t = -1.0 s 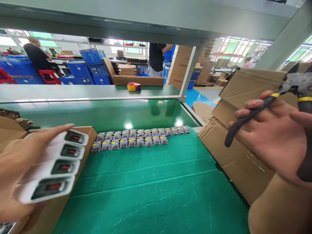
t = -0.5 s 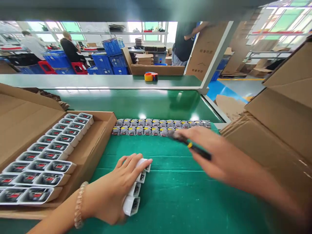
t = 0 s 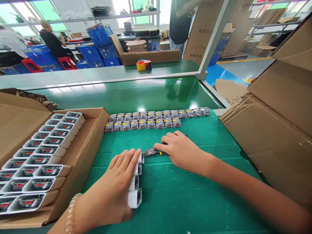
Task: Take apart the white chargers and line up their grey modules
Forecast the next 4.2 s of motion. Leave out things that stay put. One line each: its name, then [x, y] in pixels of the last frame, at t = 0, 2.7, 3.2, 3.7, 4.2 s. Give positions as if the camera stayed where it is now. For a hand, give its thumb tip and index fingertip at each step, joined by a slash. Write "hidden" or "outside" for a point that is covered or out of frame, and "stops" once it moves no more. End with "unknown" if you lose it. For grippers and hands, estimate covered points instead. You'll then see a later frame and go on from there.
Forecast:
black and yellow cutting pliers: [157, 151] hidden hidden [173, 146] [147, 166]
bunch of four white chargers: [135, 179] [136, 184] [136, 184] [136, 184] [140, 183]

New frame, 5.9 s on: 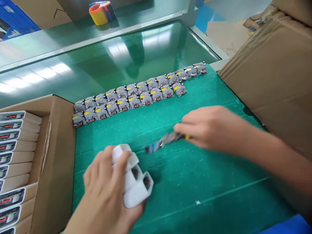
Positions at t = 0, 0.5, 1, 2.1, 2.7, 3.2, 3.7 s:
black and yellow cutting pliers: [176, 136] [231, 88] [204, 78] [196, 82] [178, 27] [189, 28] [211, 7]
bunch of four white chargers: [132, 175] [129, 176] [127, 176] [128, 177] [129, 169] [128, 170] [128, 171]
grey module with yellow tape: [155, 147] [204, 93] [195, 84] [186, 87] stops
right hand: [183, 132]/[186, 130] [230, 99]/[233, 97] [193, 91]/[200, 83] [192, 91]/[192, 84] [175, 28]/[173, 35] [184, 35]/[183, 44] [201, 7]/[194, 24]

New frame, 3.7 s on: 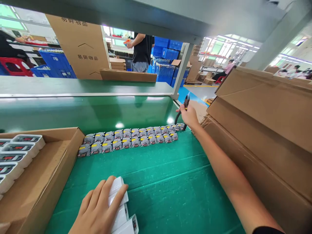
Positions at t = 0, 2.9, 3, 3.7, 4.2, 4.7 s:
black and yellow cutting pliers: [186, 105] [188, 137] [188, 134] [183, 121] [168, 122] [174, 120]
bunch of four white chargers: [121, 208] hidden [108, 199] stops
grey module with yellow tape: hidden [187, 144] [188, 141] [180, 135] stops
right hand: [182, 104]/[179, 107] [191, 147]/[191, 142] [190, 143]/[191, 140] [180, 126]/[181, 125] [173, 127]/[170, 127] [178, 125]/[176, 125]

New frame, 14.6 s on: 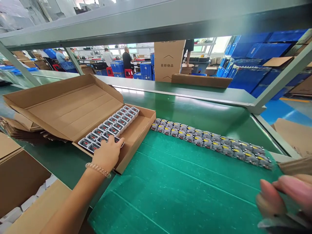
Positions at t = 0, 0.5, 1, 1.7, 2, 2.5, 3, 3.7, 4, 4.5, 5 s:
black and yellow cutting pliers: hidden [183, 154] [152, 141] [182, 118] [205, 113] [227, 107] [270, 99] [188, 133] [176, 162] [178, 165] [162, 169]
bunch of three white chargers: [112, 140] [113, 140] [112, 142] [142, 151] [166, 174] [161, 174] [180, 191] [157, 184] [145, 190] [142, 190] [145, 186]
left hand: [118, 149]/[122, 141] [120, 148]/[122, 139] [117, 145]/[122, 140] [131, 159]/[150, 151] [166, 184]/[179, 176] [133, 185]/[164, 147] [164, 202]/[197, 178] [155, 196]/[166, 165] [148, 212]/[149, 167] [149, 219]/[146, 172] [153, 200]/[148, 167]

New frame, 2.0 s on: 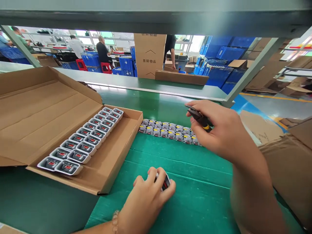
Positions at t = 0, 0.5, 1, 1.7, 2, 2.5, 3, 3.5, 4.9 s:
black and yellow cutting pliers: [200, 118] [225, 111] [274, 105] [182, 139] [169, 166] [171, 169] [156, 178] [154, 182] [190, 178]
bunch of three white chargers: [160, 182] [156, 186] [179, 202] [153, 199] [139, 211] [137, 213] [138, 205] [140, 204] [142, 206]
left hand: [162, 195]/[175, 182] [123, 207]/[156, 155] [162, 218]/[192, 183] [151, 212]/[160, 174] outside/[142, 181] outside/[139, 189] [150, 219]/[140, 180] [147, 216]/[142, 179] [153, 223]/[145, 184]
right hand: [196, 123]/[185, 111] [213, 116]/[206, 113] [242, 108]/[234, 106] [180, 144]/[178, 142] [170, 179]/[165, 158] [184, 178]/[176, 162] [166, 185]/[163, 174] [159, 188]/[160, 174] [192, 174]/[191, 172]

